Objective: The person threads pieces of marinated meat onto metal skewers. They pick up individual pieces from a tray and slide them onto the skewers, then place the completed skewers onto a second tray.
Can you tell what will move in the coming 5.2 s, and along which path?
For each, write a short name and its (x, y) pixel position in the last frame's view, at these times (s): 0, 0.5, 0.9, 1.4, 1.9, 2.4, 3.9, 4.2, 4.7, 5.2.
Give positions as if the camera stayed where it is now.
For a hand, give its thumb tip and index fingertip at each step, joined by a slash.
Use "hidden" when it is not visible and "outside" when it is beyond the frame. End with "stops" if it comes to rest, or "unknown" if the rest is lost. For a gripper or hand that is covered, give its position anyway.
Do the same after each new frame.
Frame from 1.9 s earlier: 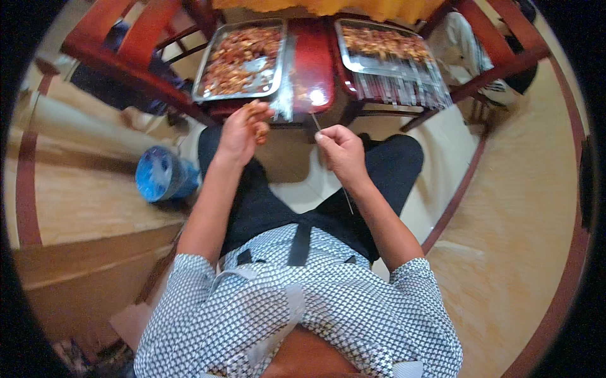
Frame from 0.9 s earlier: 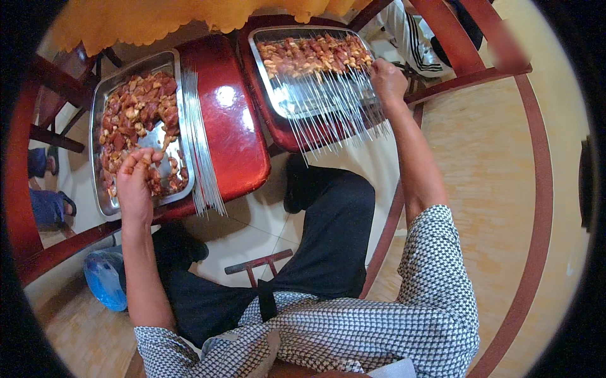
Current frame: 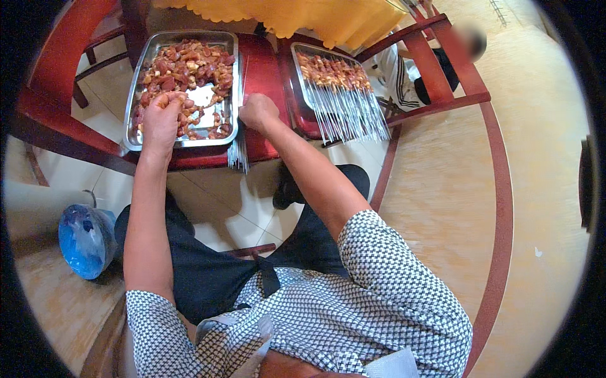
metal skewer: hidden hidden (249, 112) (299, 108) (310, 113) (388, 100) (234, 118) (227, 120) (231, 126) (232, 125)
red chunk of marinated meat: hidden hidden hidden hidden hidden (155, 91) (169, 87) (182, 84) (186, 88) (189, 88)
left hand: (180, 96)/(187, 95) (184, 94)/(191, 94) (189, 93)/(194, 96) (183, 92)/(190, 92) (180, 92)/(185, 91) (154, 88)/(159, 87) (167, 84)/(179, 84) (179, 80)/(188, 80) (188, 81)/(197, 83) (190, 82)/(198, 85)
right hand: (241, 108)/(249, 108) (247, 111)/(252, 114) (251, 111)/(251, 117) (297, 98)/(290, 93) (315, 111)/(303, 96) (389, 122)/(383, 85) (246, 119)/(237, 123) (239, 130)/(233, 126) stops

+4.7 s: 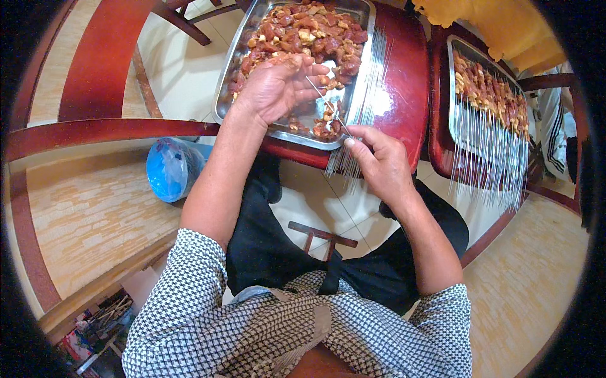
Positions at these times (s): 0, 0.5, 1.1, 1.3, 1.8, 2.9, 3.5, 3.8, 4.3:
metal skewer: (345, 129) (345, 129) (348, 128) (348, 128) (350, 129) (350, 126) (350, 125) (348, 123) (352, 116)
red chunk of marinated meat: (295, 64) (300, 65) (307, 67) (307, 67) (312, 69) (310, 67) (314, 70) (320, 72) (327, 65)
left hand: (298, 56)/(312, 60) (301, 58)/(313, 63) (309, 60)/(321, 69) (310, 59)/(323, 69) (313, 64)/(328, 73) (309, 62)/(328, 65) (316, 65)/(334, 73) (319, 66)/(339, 76) (324, 70)/(334, 68)
right hand: (351, 143)/(349, 133) (353, 142)/(350, 133) (355, 140)/(352, 132) (355, 139)/(353, 134) (355, 138)/(358, 141) (356, 133)/(359, 137) (355, 132)/(360, 134) (351, 130)/(356, 132) (355, 122)/(359, 125)

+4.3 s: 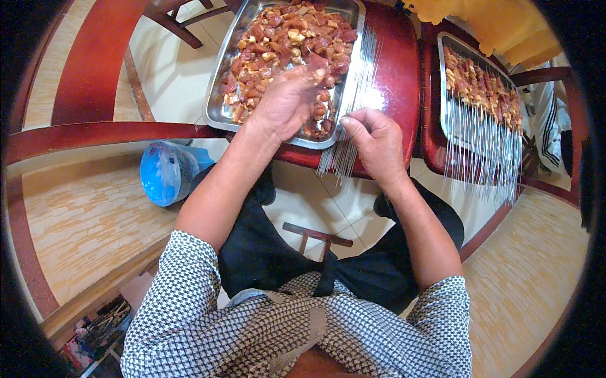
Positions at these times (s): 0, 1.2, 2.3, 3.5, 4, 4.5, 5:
metal skewer: (343, 114) (343, 110) (359, 107) (351, 116) (341, 125) (338, 129) (337, 129)
red chunk of marinated meat: (317, 64) (320, 72) (349, 85) (340, 92) (329, 103) (325, 109) (323, 108)
fatty chunk of marinated meat: hidden hidden hidden (259, 60) (268, 52) (273, 52) (276, 53)
left hand: (314, 69)/(324, 67) (320, 78)/(328, 78) (268, 62)/(263, 57) (260, 54)/(271, 61) (267, 49)/(283, 43) (271, 48)/(286, 47) (276, 49)/(288, 51)
right hand: (346, 120)/(350, 123) (348, 123)/(350, 126) (366, 123)/(370, 128) (358, 132)/(361, 133) (350, 140)/(354, 142) (348, 143)/(352, 144) (346, 142)/(350, 145)

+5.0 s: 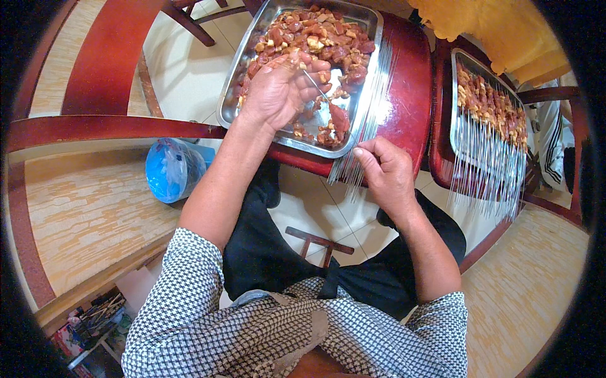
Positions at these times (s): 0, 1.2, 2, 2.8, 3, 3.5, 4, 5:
fatty chunk of marinated meat: (295, 60) (311, 67) (308, 66) (310, 68) stops
left hand: (295, 55)/(307, 58) (310, 63)/(322, 65) (305, 61)/(320, 62) (307, 63)/(319, 69) stops

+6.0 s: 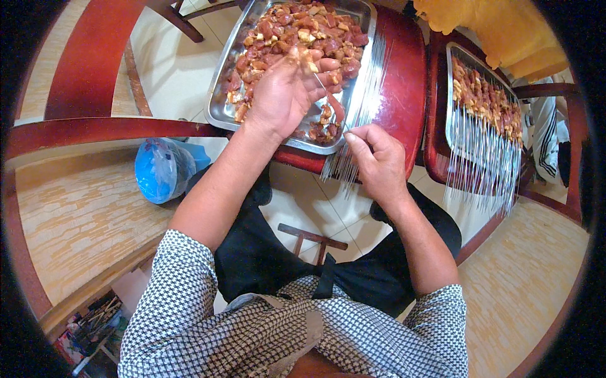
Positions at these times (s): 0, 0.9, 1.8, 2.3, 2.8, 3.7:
fatty chunk of marinated meat: (308, 61) (297, 66) (302, 71) (302, 74) stops
left hand: (294, 54)/(316, 54) (286, 51)/(302, 53) (287, 51)/(302, 52) (291, 53)/(306, 56) stops

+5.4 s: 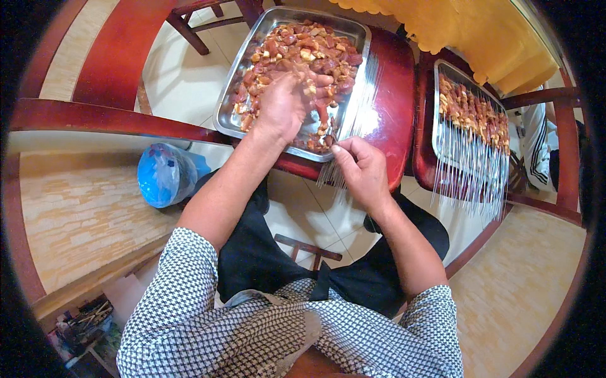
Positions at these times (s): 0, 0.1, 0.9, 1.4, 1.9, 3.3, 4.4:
metal skewer: (332, 134) (332, 133) (331, 130) (335, 128) (343, 126) (342, 131) (336, 136)
red chunk of marinated meat: (322, 111) (323, 109) (316, 98) (323, 95) (333, 98) (332, 102) (313, 91)
fatty chunk of marinated meat: (309, 85) (310, 82) (306, 79) (313, 76) (322, 77) (322, 85) (302, 75)
left hand: (297, 73)/(316, 75) (300, 73)/(319, 74) (295, 69)/(312, 70) (306, 73)/(328, 77) (327, 89)/(331, 88) (321, 86)/(336, 89) (299, 76)/(314, 80)
right hand: (336, 148)/(338, 150) (338, 148)/(340, 149) (338, 144)/(338, 145) (341, 142)/(341, 144) (347, 140)/(347, 142) (347, 144)/(347, 146) (345, 152)/(347, 154)

